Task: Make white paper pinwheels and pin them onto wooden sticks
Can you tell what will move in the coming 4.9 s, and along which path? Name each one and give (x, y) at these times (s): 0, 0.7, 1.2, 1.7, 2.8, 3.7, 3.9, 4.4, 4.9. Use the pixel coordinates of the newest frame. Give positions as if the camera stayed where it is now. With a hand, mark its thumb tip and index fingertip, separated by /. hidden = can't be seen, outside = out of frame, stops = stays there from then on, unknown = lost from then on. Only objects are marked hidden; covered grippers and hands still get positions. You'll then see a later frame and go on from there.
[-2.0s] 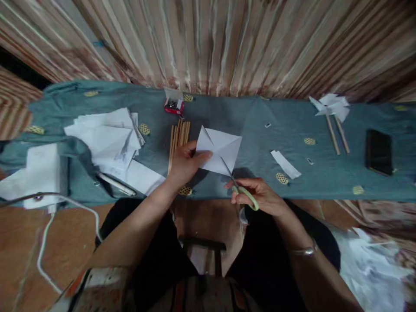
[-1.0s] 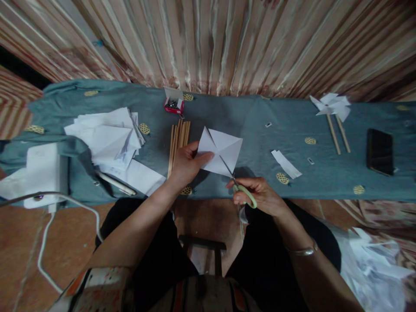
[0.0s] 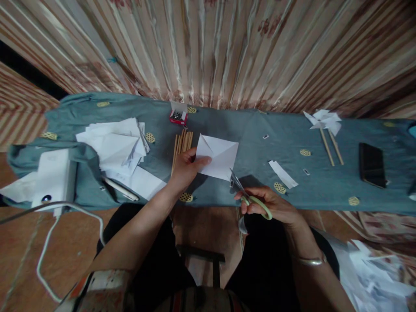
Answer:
white paper pinwheel square: (216, 158) (232, 187) (227, 178) (238, 163) (216, 149) (218, 153) (217, 152) (219, 153) (220, 155)
green-handled scissors: (248, 196) (260, 174) (253, 177) (263, 170) (232, 195) stops
left hand: (212, 160)/(209, 156) (230, 187)/(226, 184) (224, 170)/(216, 151) (236, 179)/(231, 173) (214, 157)/(211, 162) (215, 160)/(213, 166) (215, 159)/(212, 166) (216, 161)/(214, 169) (217, 162)/(215, 171)
right hand: (245, 210)/(236, 201) (245, 182)/(246, 171) (239, 185)/(240, 179) (243, 174)/(250, 170) (224, 203)/(219, 199) (224, 202)/(220, 199) stops

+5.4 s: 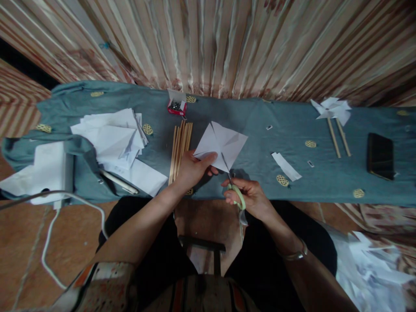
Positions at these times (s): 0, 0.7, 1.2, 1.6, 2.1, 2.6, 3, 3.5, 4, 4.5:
white paper pinwheel square: (220, 146) (221, 147) (220, 147) (222, 152) (233, 163) (228, 164) stops
green-handled scissors: (233, 185) (233, 186) (232, 188) (260, 185) (274, 155) (276, 158) (278, 156) (280, 161) stops
green and white glue stick: (211, 149) (211, 149) (211, 149) (211, 149) (211, 149) (212, 148) (216, 137) (246, 172) (260, 162) (258, 156)
translucent white glue cap: (199, 155) (199, 155) (199, 155) (199, 155) (199, 155) (199, 151) (199, 148) (221, 179) (205, 153) (206, 152)
left hand: (218, 154)/(216, 162) (219, 155)/(216, 163) (218, 155)/(216, 162) (221, 158)/(217, 162) (232, 176)/(231, 173) (207, 157)/(206, 145) (209, 149)/(207, 140) (237, 181)/(230, 174) (213, 156)/(214, 149) (211, 156)/(217, 139)
right hand: (222, 193)/(222, 189) (222, 193)/(222, 188) (221, 200)/(222, 190) (249, 190)/(260, 177) (279, 166)/(286, 158) (275, 165)/(277, 159) (267, 163)/(262, 158) (242, 175)/(241, 180) (263, 154)/(255, 163) (255, 156)/(252, 157)

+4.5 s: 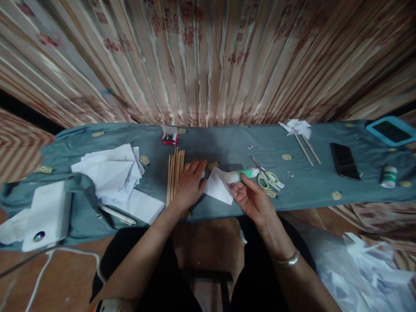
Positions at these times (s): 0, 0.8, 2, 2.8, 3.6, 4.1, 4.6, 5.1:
green and white glue stick: (242, 175) (243, 172) (233, 175) (231, 177) (233, 182) (235, 182) (237, 181) (237, 177)
left hand: (205, 179)/(208, 163) (225, 214)/(228, 192) stops
right hand: (240, 175)/(239, 176) (230, 180)/(234, 171) (223, 184)/(226, 177) (221, 187)/(222, 178) (222, 190)/(222, 181) (223, 190)/(224, 178) (225, 189)/(227, 181) (225, 186)/(228, 182)

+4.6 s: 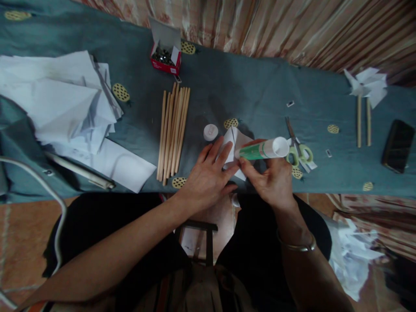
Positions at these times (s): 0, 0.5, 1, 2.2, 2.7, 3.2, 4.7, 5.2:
green and white glue stick: (261, 151) (262, 145) (258, 143) (290, 136) (279, 138) (265, 138) (228, 134) (150, 95)
translucent white glue cap: (210, 132) (210, 132) (210, 132) (210, 132) (210, 128) (222, 139) (203, 142) (127, 108)
left hand: (234, 185)/(240, 164) (234, 185)/(240, 163) (234, 185)/(241, 162) (233, 182)/(243, 162) (212, 136)/(214, 122) (230, 148)/(220, 132) (215, 146)/(216, 133) (145, 108)/(134, 98)
right hand: (242, 159)/(246, 148) (243, 155)/(246, 150) (240, 155)/(245, 144) (300, 130)/(277, 135) (291, 130)/(276, 132) (276, 136)/(271, 135) (243, 130)/(232, 135) (265, 134)/(251, 131)

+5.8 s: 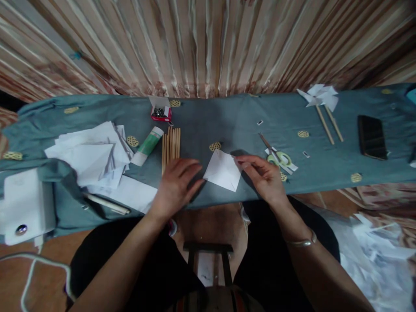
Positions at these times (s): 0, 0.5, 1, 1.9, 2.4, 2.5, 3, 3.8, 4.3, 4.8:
white paper pinwheel square: (223, 170) (227, 167) (224, 165) (222, 163) (222, 163) (223, 163) (222, 163) (225, 163) (218, 163) (217, 164)
left hand: (200, 179)/(201, 168) (222, 186)/(224, 183) (222, 185)/(224, 184) (223, 184)/(227, 181) (224, 184)/(227, 183) (224, 184)/(226, 183) (224, 184)/(227, 183) (223, 185)/(226, 182) (209, 175)/(215, 171) (219, 182)/(219, 182)
right hand: (242, 163)/(238, 160) (238, 179)/(226, 174) (232, 182)/(231, 181) (229, 177)/(228, 177) (229, 177)/(227, 176) (229, 177)/(227, 176) (228, 177)/(225, 173) (235, 180)/(223, 171) (240, 178)/(230, 168) (237, 183)/(227, 174)

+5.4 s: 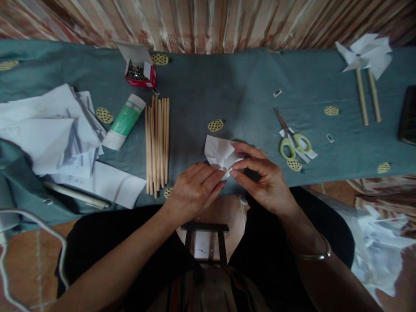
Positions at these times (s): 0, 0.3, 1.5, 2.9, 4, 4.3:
white paper pinwheel square: (221, 156) (220, 154) (220, 155) (212, 146) (220, 157) (219, 155)
left hand: (223, 183)/(225, 177) (220, 185)/(227, 179) (222, 182)/(226, 179) (218, 174)/(217, 167) (216, 180)/(217, 180) (218, 182)/(219, 180)
right hand: (232, 172)/(230, 172) (228, 168)/(227, 168) (227, 167)/(221, 164) (242, 166)/(228, 153) (233, 174)/(230, 172) (228, 166)/(227, 166)

